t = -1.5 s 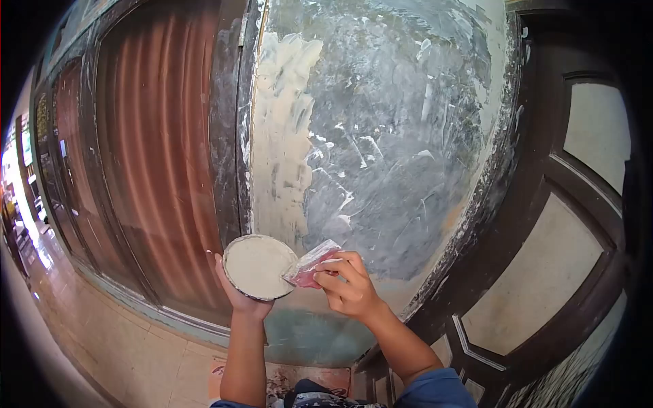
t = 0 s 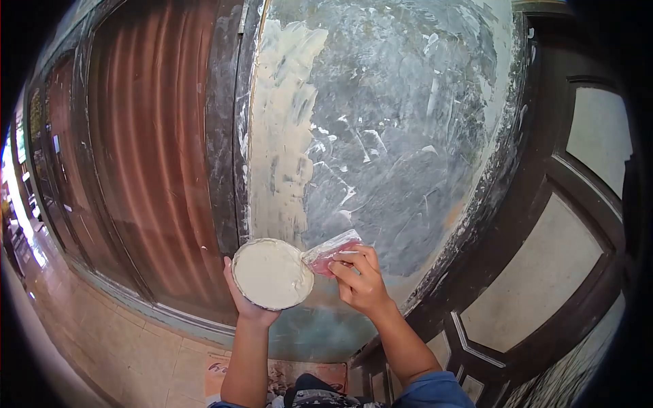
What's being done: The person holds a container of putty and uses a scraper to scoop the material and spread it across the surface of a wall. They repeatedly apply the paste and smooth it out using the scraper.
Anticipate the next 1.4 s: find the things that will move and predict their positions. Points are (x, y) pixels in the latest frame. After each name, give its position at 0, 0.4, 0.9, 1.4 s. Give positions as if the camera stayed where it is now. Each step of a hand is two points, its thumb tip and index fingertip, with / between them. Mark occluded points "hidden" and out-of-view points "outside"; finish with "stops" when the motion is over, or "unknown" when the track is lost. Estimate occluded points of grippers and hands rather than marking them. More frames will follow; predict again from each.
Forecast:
round container of putty: (272, 274) (284, 279) (293, 286) (228, 273)
red plastic scraper: (332, 253) (328, 249) (320, 238) (323, 245)
left hand: (224, 258)/(266, 243) (236, 261)/(278, 247) (248, 269)/(287, 257) (180, 266)/(214, 246)
right hand: (341, 274)/(331, 266) (336, 272)/(326, 262) (329, 260)/(320, 250) (334, 244)/(336, 238)

